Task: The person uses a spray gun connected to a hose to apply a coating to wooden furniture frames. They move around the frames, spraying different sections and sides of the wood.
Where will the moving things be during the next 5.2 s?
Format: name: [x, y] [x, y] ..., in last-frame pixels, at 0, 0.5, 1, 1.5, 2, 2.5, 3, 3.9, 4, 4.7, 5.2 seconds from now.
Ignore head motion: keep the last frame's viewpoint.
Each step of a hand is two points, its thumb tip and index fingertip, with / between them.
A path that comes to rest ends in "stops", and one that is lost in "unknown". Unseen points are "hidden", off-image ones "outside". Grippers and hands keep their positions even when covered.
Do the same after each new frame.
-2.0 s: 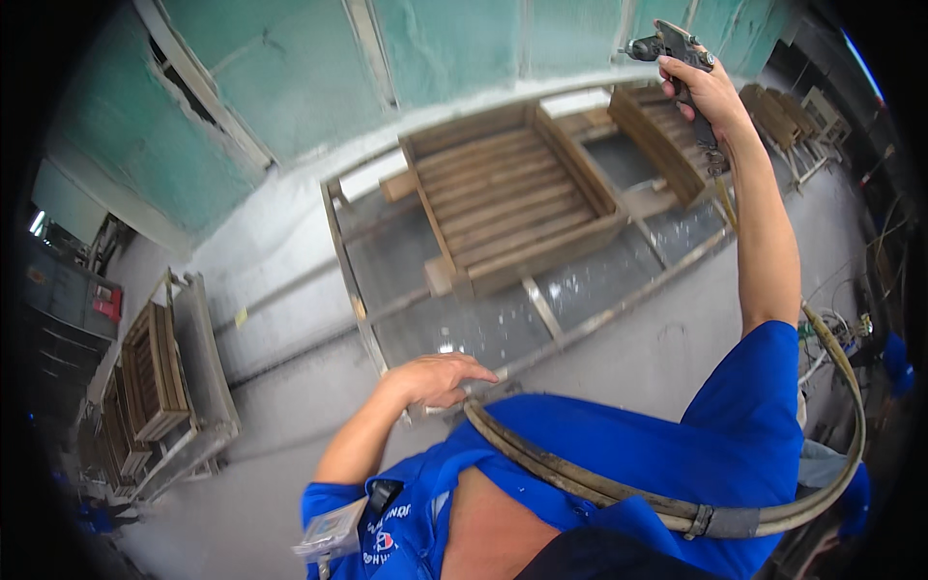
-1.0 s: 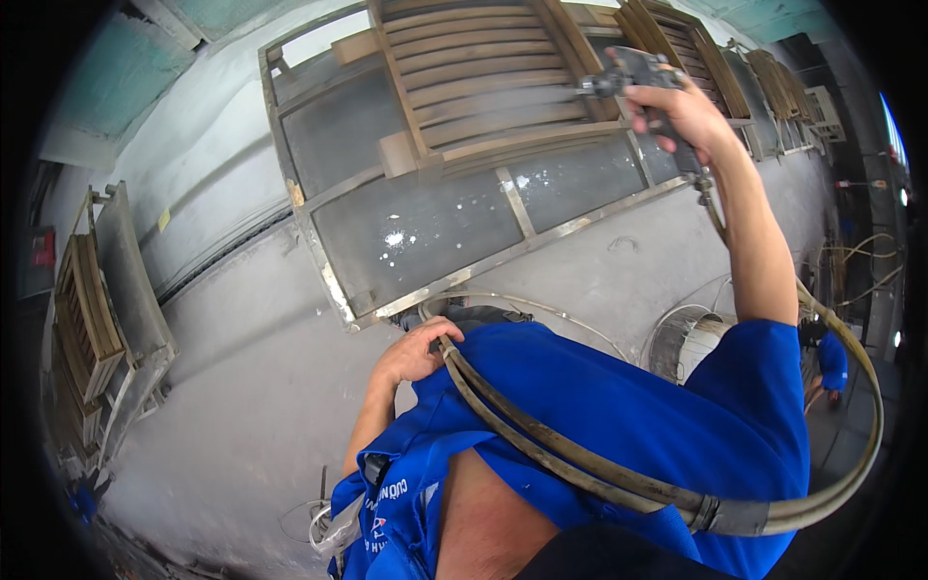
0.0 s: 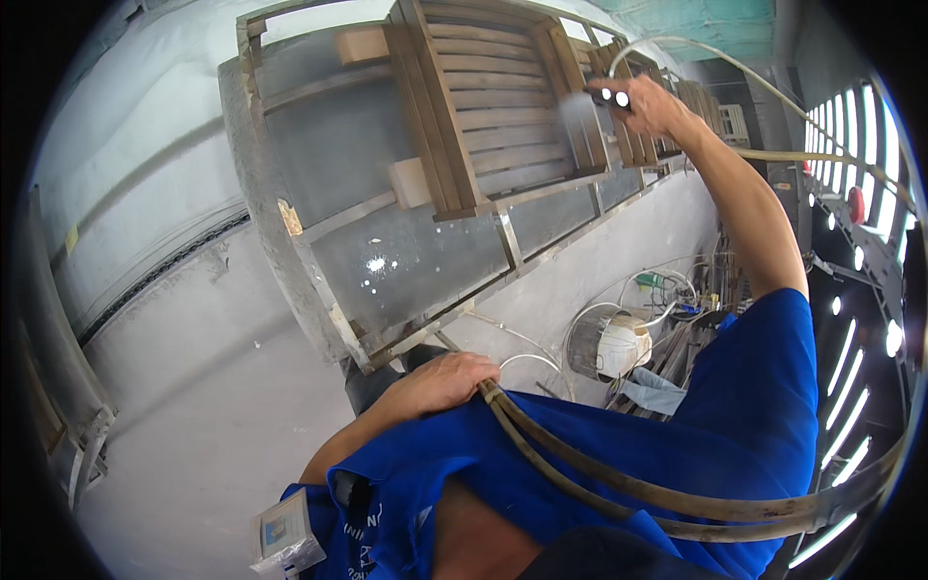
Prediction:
black spray gun: [609, 97] [661, 91] outside [413, 76] [573, 92] [626, 423] [573, 425] [499, 423] [497, 429] [481, 504] [429, 495]
yellow-brown twin hose: [710, 515] [710, 499] [666, 542] [675, 579] [589, 558] [604, 567] [660, 387] [667, 461] [668, 464] [601, 503] [622, 528]
white twin hose: hidden hidden hidden hidden hidden [307, 529] [307, 529] [307, 529] [307, 529] [307, 529] [290, 561]
left hand: [486, 386]/[491, 383] [481, 380]/[491, 377] [478, 380]/[486, 375] [475, 392]/[478, 387] [484, 399]/[490, 400] [541, 452]/[557, 445] [721, 460]/[686, 471] [670, 502]/[658, 512] [670, 503]/[660, 512] [603, 508]/[592, 505] [626, 528]/[614, 528]
right hand: [621, 107]/[590, 82] [673, 98]/[634, 68] outside [431, 81]/[368, 79] [583, 136]/[505, 78] [616, 433]/[628, 406] [522, 404]/[514, 397] [499, 418]/[504, 418] [501, 422]/[508, 422] [303, 579]/[280, 576] outside

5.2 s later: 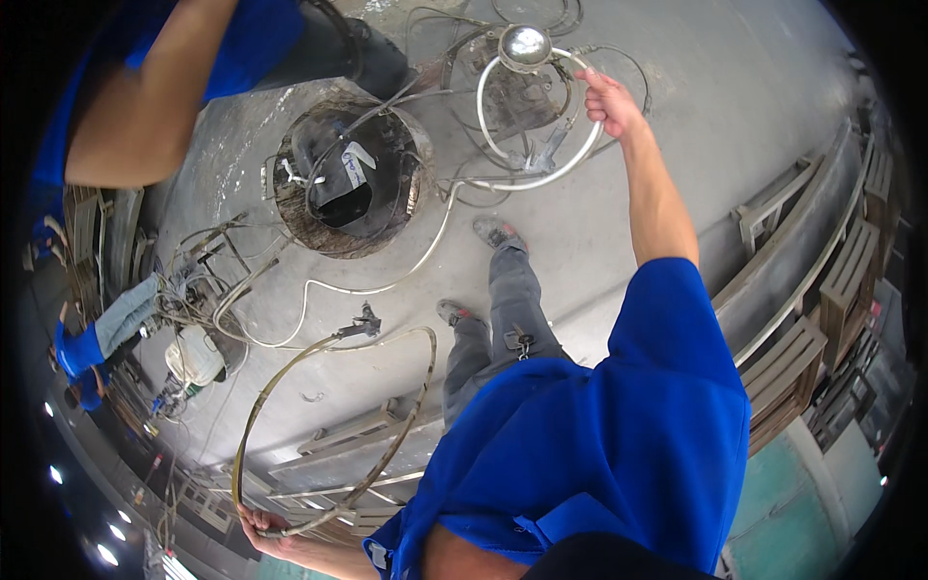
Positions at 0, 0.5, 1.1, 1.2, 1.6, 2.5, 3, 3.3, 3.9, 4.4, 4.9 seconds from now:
black spray gun: [362, 323] [358, 339] [291, 384] [289, 402] [267, 458] [250, 517] [259, 507] [263, 502] [270, 495] [258, 481] [263, 480]
yellow-brown twin hose: [249, 522] [282, 510] [305, 504] [306, 498] [268, 498] [201, 502] [244, 517] [277, 529] [277, 508] [271, 503] [271, 500]
silver spray gun: [548, 149] [533, 138] [361, 354] [340, 385] [254, 526] hidden hidden [216, 486] [249, 506] [268, 503] [257, 508]
white twin hose: [573, 162] [564, 133] [362, 249] [338, 280] [200, 417] [189, 340] [203, 384] [210, 419] [221, 436] [211, 452] [222, 440]
left hand: [238, 518]/[236, 503] [272, 506]/[268, 492] [287, 493]/[284, 494] [286, 484]/[281, 484] [261, 493]/[247, 489] [208, 496]/[207, 493] [241, 510]/[239, 508] [275, 526]/[274, 523] [265, 506]/[272, 504] [260, 500]/[266, 497] [257, 497]/[264, 494]
right hand: [585, 69]/[575, 77] [587, 46]/[567, 48] [337, 349]/[283, 289] [313, 396]/[256, 348] [217, 558]/[174, 546] [319, 280]/[315, 268] [226, 405]/[222, 401] [221, 508]/[221, 502] [246, 519]/[245, 520] [252, 519]/[259, 523] [250, 520]/[250, 521]

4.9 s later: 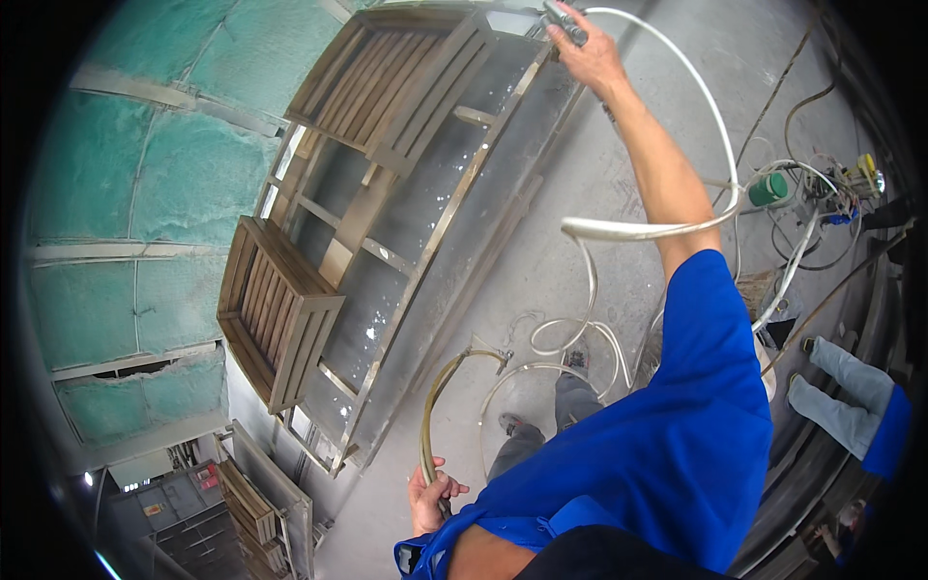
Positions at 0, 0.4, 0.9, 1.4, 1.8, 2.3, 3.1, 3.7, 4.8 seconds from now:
black spray gun: [503, 360] [491, 329] [509, 358] [484, 381] [433, 410] [393, 487] [380, 511] [412, 524] [463, 525]
yellow-brown twin hose: [428, 442] [424, 432] [425, 443] [416, 468] [404, 492] [387, 523] [354, 538] [336, 514] [315, 540]
silver spray gun: [564, 23] [527, 140] [578, 61] [549, 160] [484, 229] [316, 451] [346, 464] [483, 526] [580, 569]
white twin hose: [696, 226] [704, 290] [709, 248] [685, 324] [617, 409] [463, 486] [462, 521] outside outside
left hand: [445, 478]/[442, 460] [445, 473]/[441, 456] [444, 480]/[441, 464] [435, 498]/[432, 479] [425, 515]/[421, 496] [400, 537]/[399, 522] [369, 553]/[366, 539] [333, 536]/[337, 523] [309, 557]/[314, 536]
right hand: [550, 30]/[554, 11] [516, 161]/[502, 131] [567, 68]/[572, 42] [542, 172]/[534, 143] [476, 247]/[470, 211] [320, 462]/[304, 444] [350, 471]/[332, 455] [472, 523]/[488, 521] [576, 565]/[588, 569]

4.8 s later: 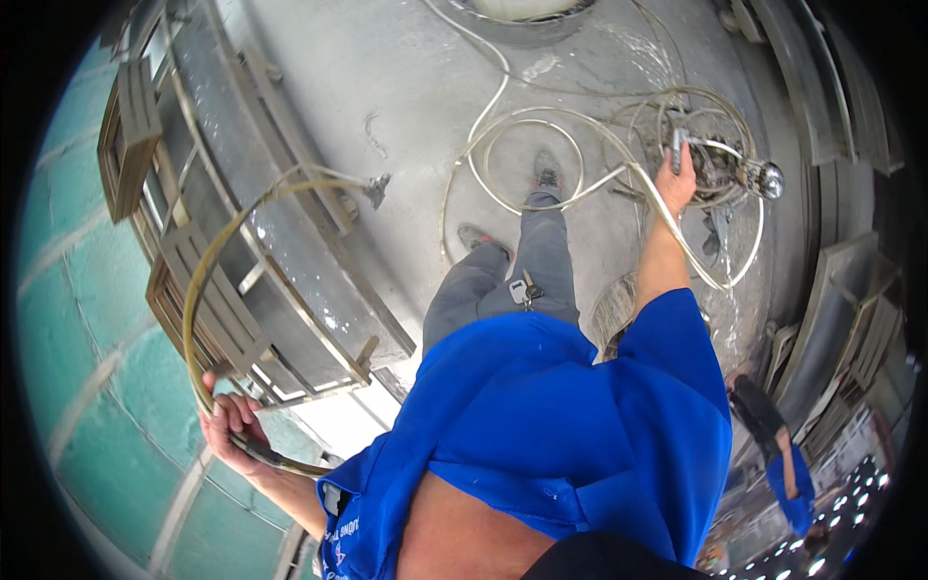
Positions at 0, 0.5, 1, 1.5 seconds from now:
black spray gun: [377, 188] [258, 363] [373, 236] [428, 187]
yellow-brown twin hose: [194, 362] [216, 422] [267, 426] [359, 380]
white twin hose: [703, 275] [667, 366] stops
left hand: [215, 408]/[208, 370] [245, 449]/[227, 404] [299, 456]/[285, 420] [318, 540]/[298, 495]
right hand: [666, 148]/[685, 138] [620, 217]/[633, 209] [383, 251]/[379, 239] [421, 229]/[420, 212]

